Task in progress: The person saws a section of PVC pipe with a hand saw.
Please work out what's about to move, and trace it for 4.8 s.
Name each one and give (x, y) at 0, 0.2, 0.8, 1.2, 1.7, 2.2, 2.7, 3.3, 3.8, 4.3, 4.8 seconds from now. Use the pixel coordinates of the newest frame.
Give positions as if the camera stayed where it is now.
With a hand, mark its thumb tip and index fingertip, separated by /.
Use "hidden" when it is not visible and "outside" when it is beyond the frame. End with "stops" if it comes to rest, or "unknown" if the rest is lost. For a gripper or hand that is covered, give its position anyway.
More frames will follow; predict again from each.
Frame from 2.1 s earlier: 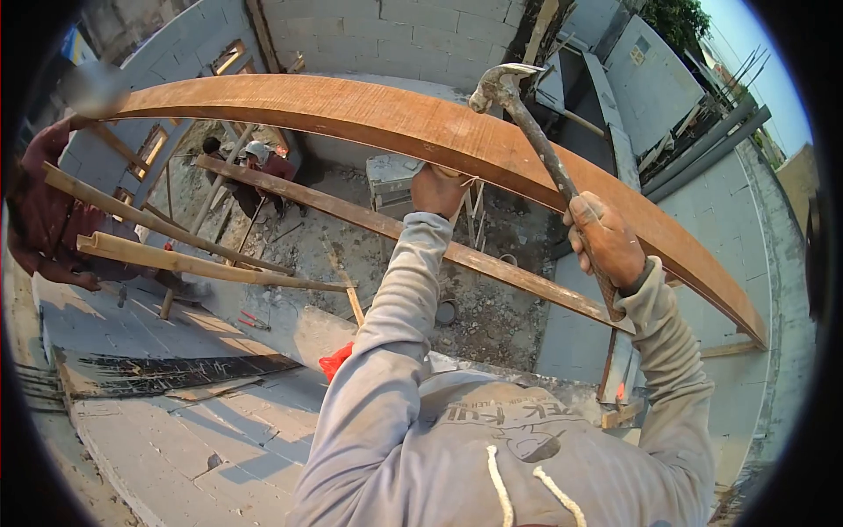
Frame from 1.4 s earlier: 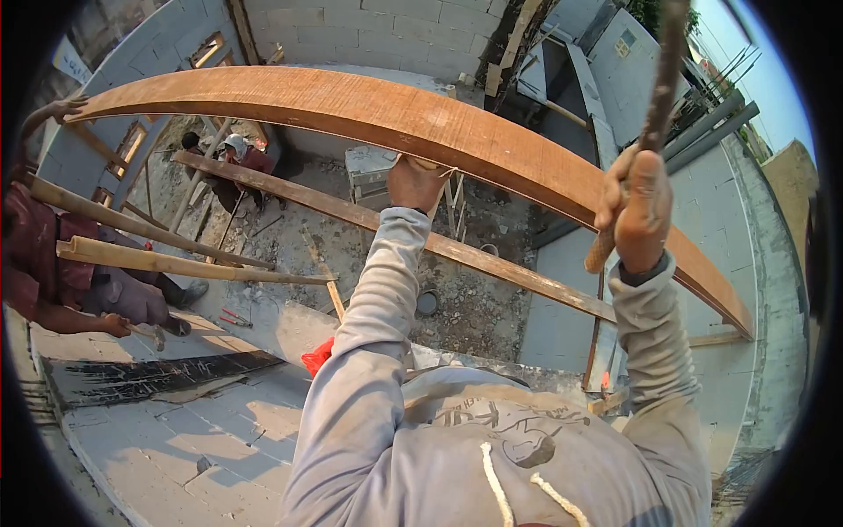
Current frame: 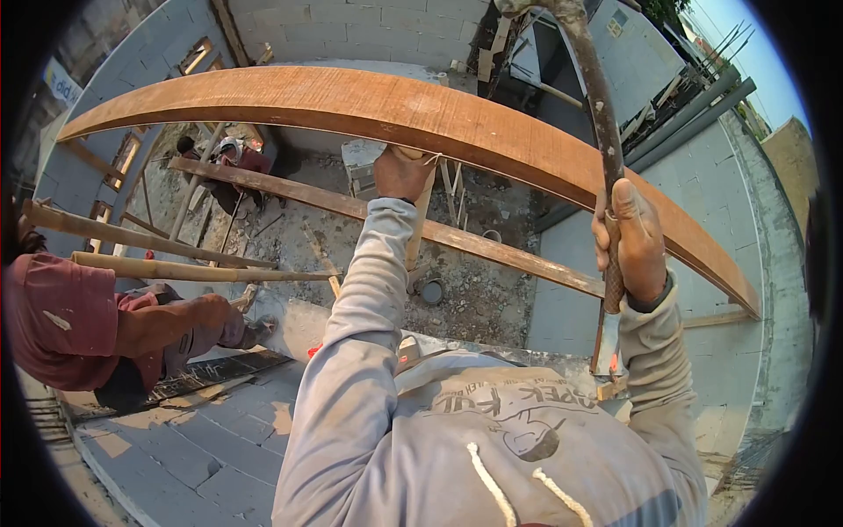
claw hammer: (607, 138) (682, 174) (543, 368) (568, 379) (575, 358) (575, 354) stops
thick notched bamboo pole: (419, 217) (420, 215) (451, 210) (458, 217) (456, 224) stops
left hand: (438, 154)/(407, 142) (438, 153)/(408, 144) (442, 145)/(403, 130) (435, 138)/(391, 123) (440, 140)/(388, 130) (430, 139)/(382, 128) (432, 138)/(384, 128) (424, 141)/(374, 130) (427, 140)/(382, 126) (436, 141)/(400, 130) (427, 142)/(392, 132)
right hand: (629, 183)/(606, 222) (647, 229)/(626, 248) (538, 378)/(547, 382) (562, 391)/(570, 390) (573, 374)/(581, 374) (567, 381)/(574, 380) (572, 368)/(580, 366) stops

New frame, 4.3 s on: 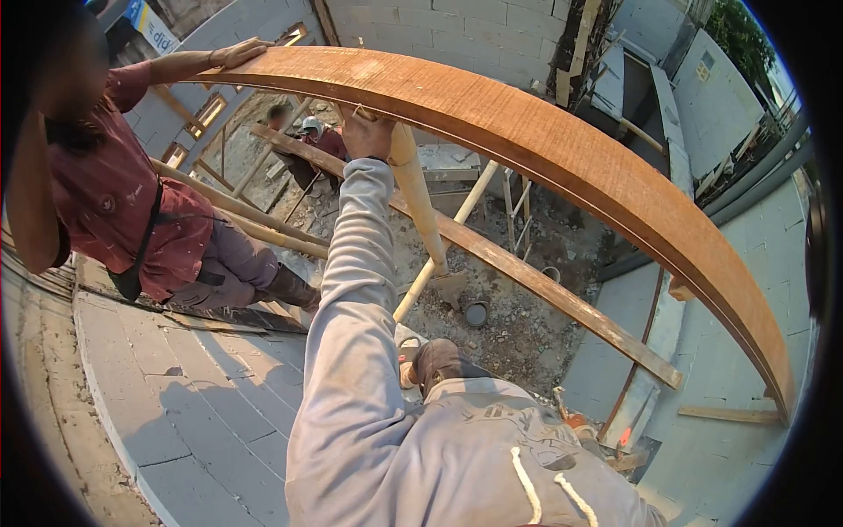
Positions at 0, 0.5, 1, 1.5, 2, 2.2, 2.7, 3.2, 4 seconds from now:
claw hammer: (564, 404) (565, 403) (564, 398) (564, 399) (534, 368) (504, 350) (487, 342) stops
thick notched bamboo pole: (415, 195) (414, 197) (415, 194) (416, 193) (430, 204) (423, 205) (416, 209) (414, 205) (410, 213)
left hand: (393, 106)/(366, 97) (392, 109)/(364, 100) (393, 108)/(354, 97) (389, 110)/(352, 99) (390, 100)/(354, 85) (398, 104)/(357, 93) (398, 105)/(351, 84) (396, 101)/(353, 81) (401, 111)/(359, 98)
right hand: (553, 422)/(563, 422) (554, 421)/(566, 422) (555, 417)/(569, 417) (555, 418)/(566, 417) (524, 382)/(532, 384) (500, 362)/(508, 363) (483, 353)/(491, 351) stops

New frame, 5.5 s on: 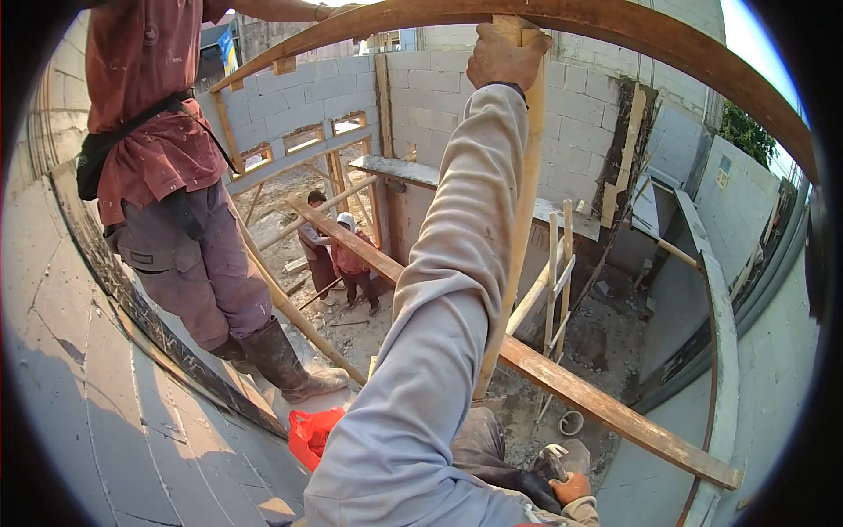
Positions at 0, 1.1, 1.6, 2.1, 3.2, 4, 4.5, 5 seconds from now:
claw hammer: (555, 468) (557, 464) (555, 471) (555, 470) (643, 490) (631, 446) (652, 462) (648, 467)
thick notched bamboo pole: (523, 211) (519, 230) (521, 283) (524, 288) (531, 189) (524, 196) (526, 187) (526, 175)
left hand: (549, 44)/(491, 40) (535, 36)/(504, 21) (543, 66)/(529, 50) (556, 73)/(543, 46) (539, 49)/(491, 42) (522, 66)/(496, 59) (531, 53)/(516, 57) (542, 39)/(507, 40)
right hand: (549, 482)/(565, 480) (553, 480)/(563, 480) (552, 482)/(558, 485) (552, 480)/(558, 483) (636, 511)/(646, 514) (629, 473)/(638, 473) (646, 488)/(656, 491) (642, 495)/(652, 497)

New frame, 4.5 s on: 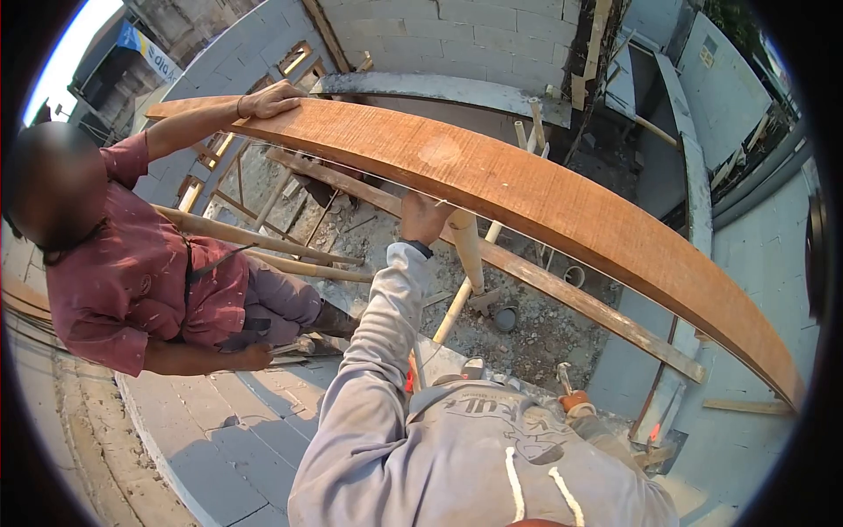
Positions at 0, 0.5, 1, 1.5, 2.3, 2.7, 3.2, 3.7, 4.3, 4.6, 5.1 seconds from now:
claw hammer: (566, 382) (559, 387) (535, 363) (548, 409) (544, 405) (551, 405) (546, 395) (547, 414) (540, 392) (542, 395) (548, 406)
left hand: (457, 197)/(446, 183) (465, 197)/(436, 174) (457, 225)/(434, 199) (450, 245)/(430, 224) (470, 253)/(448, 237) (471, 283)/(462, 276) (443, 328)/(431, 318) (466, 347)/(458, 333) (455, 338)/(446, 341) (454, 326)/(444, 324) (435, 355)/(424, 353)
right hand: (559, 399)/(569, 400) (552, 404)/(563, 405) (530, 381)/(535, 385) (544, 423)/(551, 424) (539, 417)/(547, 422) (549, 424)/(548, 420) (541, 408)/(550, 412) (543, 425)/(550, 428) (536, 407)/(542, 413) (538, 410)/(544, 414) (544, 425)/(550, 423)

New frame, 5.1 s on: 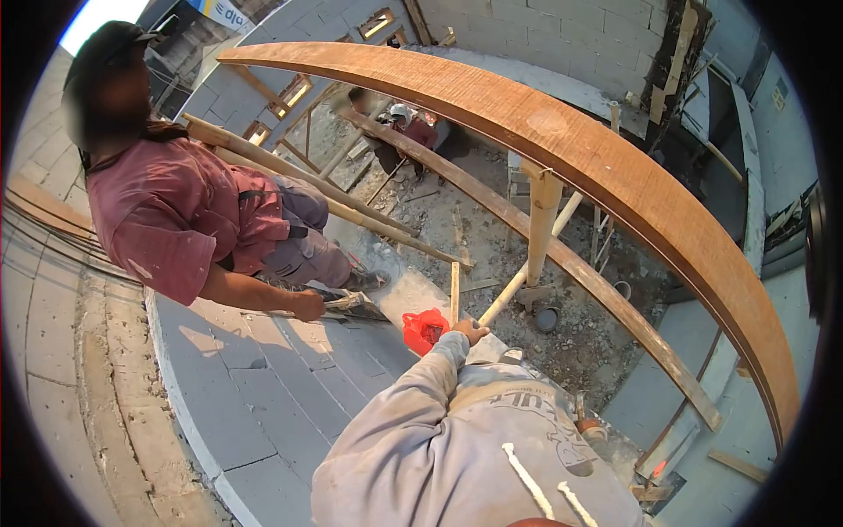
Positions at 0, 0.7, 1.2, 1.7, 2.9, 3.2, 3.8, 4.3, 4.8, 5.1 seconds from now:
claw hammer: (581, 410) (579, 405) (588, 392) (606, 389) (602, 413) (607, 408) (686, 345) (705, 323) (704, 322) (692, 330)
thick notched bamboo pole: (541, 224) (541, 224) (541, 224) (545, 235) (545, 228) (546, 230) (545, 235) (545, 242) (540, 227) (529, 236)
left hand: (489, 330)/(477, 327) (488, 333)/(476, 331) (492, 325)/(480, 325) (562, 212)/(526, 172) (556, 176)/(546, 154) (554, 175)/(541, 151) (549, 179)/(538, 156) (534, 180)/(522, 158) (554, 184)/(533, 154) (545, 209)/(522, 177)
right hand: (572, 428)/(578, 427) (575, 420)/(576, 419) (578, 414)/(583, 415) (585, 411)/(587, 418) (580, 431)/(581, 438) (582, 428)/(582, 436) (705, 325)/(696, 320) (719, 302)/(717, 273) (725, 291)/(720, 259) (726, 292)/(720, 259)

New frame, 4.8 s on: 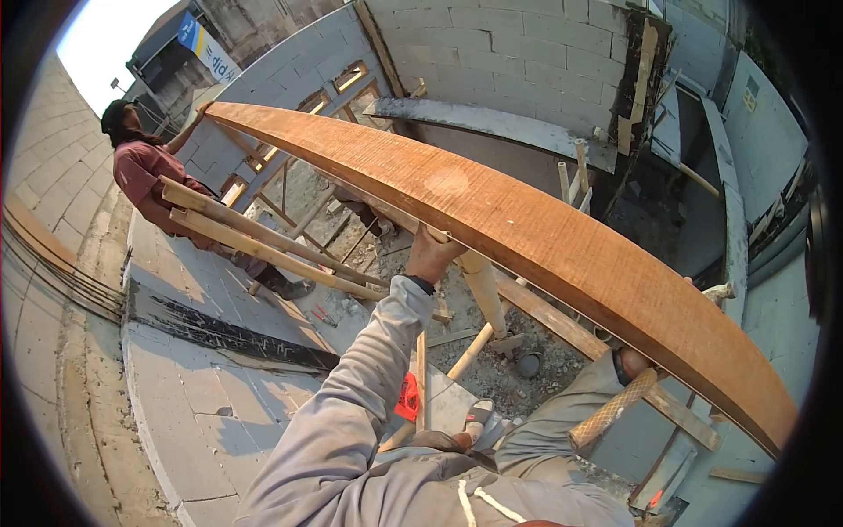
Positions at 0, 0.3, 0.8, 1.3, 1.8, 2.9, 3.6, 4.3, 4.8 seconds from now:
claw hammer: (645, 378) (636, 385) (633, 381) (613, 370) (575, 488) outside (627, 506) (642, 510) (642, 510)
thick notched bamboo pole: (479, 283) (468, 293) (456, 304) (455, 315) (578, 424) (692, 490) (715, 472) (710, 489) (696, 504)
orange-handled hand saw: (661, 491) (661, 491) (661, 491) (661, 491) (661, 491) (661, 491) (661, 491) (660, 485) (675, 523)
left hand: (472, 241)/(453, 211) (462, 269)/(443, 237) (451, 296)/(426, 259) (451, 330)/(437, 288) (594, 461)/(618, 426) (701, 519)/(717, 504) (721, 509)/(727, 501) (707, 523)/(715, 513) (704, 526)/(710, 519)
right hand: (686, 329)/(678, 294) (687, 330)/(677, 295) (689, 324)/(677, 288) (676, 342)/(660, 338) (558, 488)/(553, 496) outside (622, 508)/(623, 506) (645, 504)/(647, 503) outside

